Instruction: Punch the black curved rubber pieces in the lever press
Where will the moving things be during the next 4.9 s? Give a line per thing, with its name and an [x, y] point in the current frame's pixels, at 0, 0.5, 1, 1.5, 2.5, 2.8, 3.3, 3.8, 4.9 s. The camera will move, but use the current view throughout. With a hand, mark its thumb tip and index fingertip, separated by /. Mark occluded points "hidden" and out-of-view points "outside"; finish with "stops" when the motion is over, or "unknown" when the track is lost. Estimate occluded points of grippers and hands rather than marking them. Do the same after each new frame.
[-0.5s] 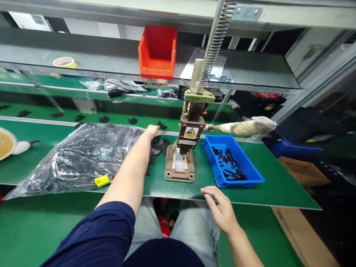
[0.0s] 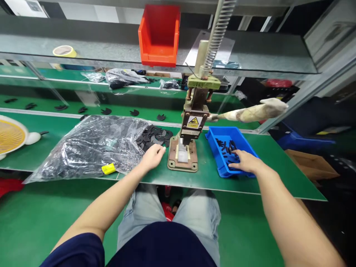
tape-wrapped press lever: [250, 113] [250, 113] [250, 113] [250, 113] [248, 115] [235, 135] [218, 149] stops
small black strip: hidden hidden [232, 152] [193, 172] [181, 149] stops
black curved rubber piece: hidden hidden hidden hidden hidden hidden hidden [169, 134] [176, 151]
left hand: [165, 148]/[164, 153] [163, 174]/[163, 172] [164, 174]/[163, 170] [191, 177]/[194, 167] [177, 150]/[179, 150] [177, 150]/[180, 150] [169, 139]/[170, 138] [167, 141]/[166, 134] [178, 147]/[174, 148]
right hand: [229, 165]/[231, 154] [222, 161]/[223, 157] [231, 152]/[231, 152] [200, 168]/[197, 172] [279, 126]/[257, 99] [226, 141]/[232, 142] [207, 171]/[213, 172] [208, 169]/[214, 172] [208, 168]/[213, 171]

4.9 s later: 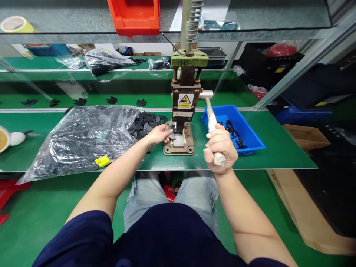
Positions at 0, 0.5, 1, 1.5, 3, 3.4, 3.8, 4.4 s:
black curved rubber piece: hidden hidden hidden hidden [166, 112] [162, 127] [168, 133] [171, 133]
left hand: [174, 131]/[169, 133] [178, 134]/[174, 133] [180, 134]/[176, 132] [180, 133]/[175, 133] [164, 115]/[165, 113] [161, 128]/[161, 127] [173, 131]/[167, 134] [173, 131]/[169, 133]

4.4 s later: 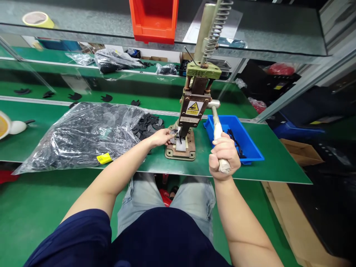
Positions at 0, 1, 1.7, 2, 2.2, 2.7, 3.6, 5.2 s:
tape-wrapped press lever: [218, 132] [218, 133] [258, 95] stops
small black strip: hidden hidden hidden [184, 157] [185, 160] [182, 161] [164, 126] hidden
black curved rubber piece: [180, 136] [180, 136] [175, 140] [181, 157] [181, 161] [174, 162] [164, 126] [155, 105]
black curved rubber piece: [174, 136] [175, 135] [164, 138] [168, 153] [168, 159] [170, 162] [163, 125] [155, 105]
left hand: [177, 135]/[172, 137] [180, 137]/[174, 138] [172, 139]/[167, 144] [178, 154]/[171, 156] [181, 158]/[174, 161] [177, 152]/[170, 151] [168, 120]/[163, 120] [169, 148]/[168, 153]
right hand: [209, 154]/[214, 157] [211, 154]/[216, 159] [208, 136]/[213, 128] [175, 160]/[179, 156] [177, 160]/[179, 160] [180, 163]/[178, 160] [201, 152]/[201, 148] [219, 134]/[222, 131]

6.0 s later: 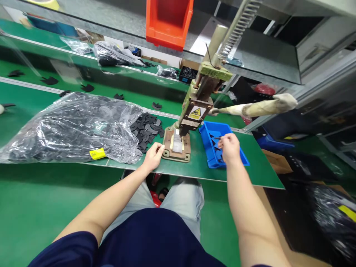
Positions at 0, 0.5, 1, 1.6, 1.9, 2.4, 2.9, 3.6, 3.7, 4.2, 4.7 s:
tape-wrapped press lever: [256, 109] [256, 109] [256, 109] [229, 134] [217, 140] stops
small black strip: [218, 138] [178, 162] [174, 143] [178, 140] [179, 139] [179, 139] [179, 139] [179, 139] [179, 139] [179, 139] hidden
black curved rubber piece: hidden hidden hidden hidden hidden hidden [160, 133] [159, 130] [164, 133] [168, 137] [173, 140]
left hand: [163, 146]/[163, 150] [174, 165]/[174, 160] [171, 145]/[172, 144] [173, 140]/[176, 140] [168, 135]/[171, 135] [158, 135]/[164, 129] [157, 134]/[161, 134] [163, 132]/[158, 130] [165, 137]/[161, 136] [171, 134]/[168, 137] [178, 137]/[172, 137]
right hand: [219, 135]/[220, 137] [183, 160]/[181, 162] [216, 142]/[214, 139] [227, 145]/[227, 150] [208, 159]/[212, 164] stops

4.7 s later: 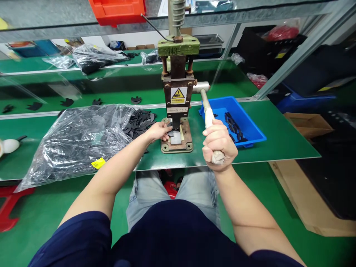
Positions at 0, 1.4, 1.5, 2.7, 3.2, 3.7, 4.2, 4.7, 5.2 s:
tape-wrapped press lever: [210, 120] [209, 118] [209, 119] [208, 120] [208, 120] [207, 119] [242, 59] [246, 61] [246, 61]
black curved rubber piece: [170, 132] [174, 130] [174, 130] [174, 130] [174, 130] [174, 130] [175, 129] [174, 126] [177, 148]
black curved rubber piece: hidden hidden [158, 121] [169, 128] [170, 127] [170, 130] [174, 130] [173, 126] [173, 144]
left hand: [175, 128]/[168, 129] [155, 128]/[157, 126] [155, 126]/[158, 124] [170, 127]/[165, 129] [172, 128]/[164, 129] [172, 129]/[165, 130] [172, 128]/[167, 131] [170, 126]/[163, 130] [167, 149]/[157, 152]
right hand: [201, 147]/[207, 151] [201, 146]/[206, 150] [201, 146]/[206, 150] [202, 146]/[207, 149] [202, 145]/[207, 150] [204, 146]/[207, 151] [229, 72]/[250, 3] [199, 138]/[201, 130] [165, 153]/[168, 149]

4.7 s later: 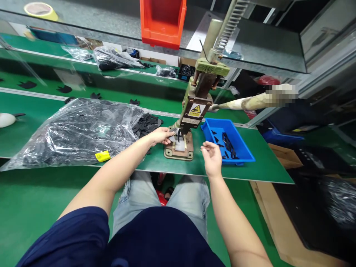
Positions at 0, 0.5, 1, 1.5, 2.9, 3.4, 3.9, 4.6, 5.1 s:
black curved rubber piece: [179, 135] [180, 155] [176, 155] [173, 160] [161, 107] stops
black curved rubber piece: [173, 135] [172, 152] [169, 153] [171, 157] [161, 107] stops
small black strip: hidden hidden hidden hidden hidden hidden hidden [206, 147] [184, 157]
left hand: [177, 134]/[170, 136] [178, 153]/[167, 154] [177, 152]/[167, 153] [178, 156]/[168, 157] [166, 110]/[163, 111] [171, 144]/[168, 142] [170, 144]/[169, 142] [169, 142]/[165, 141] [182, 159]/[183, 152]
right hand: [204, 148]/[206, 142] [173, 157]/[174, 154] [177, 159]/[176, 156] [177, 163]/[176, 161] [230, 170]/[226, 167] [219, 151]/[221, 145] unknown

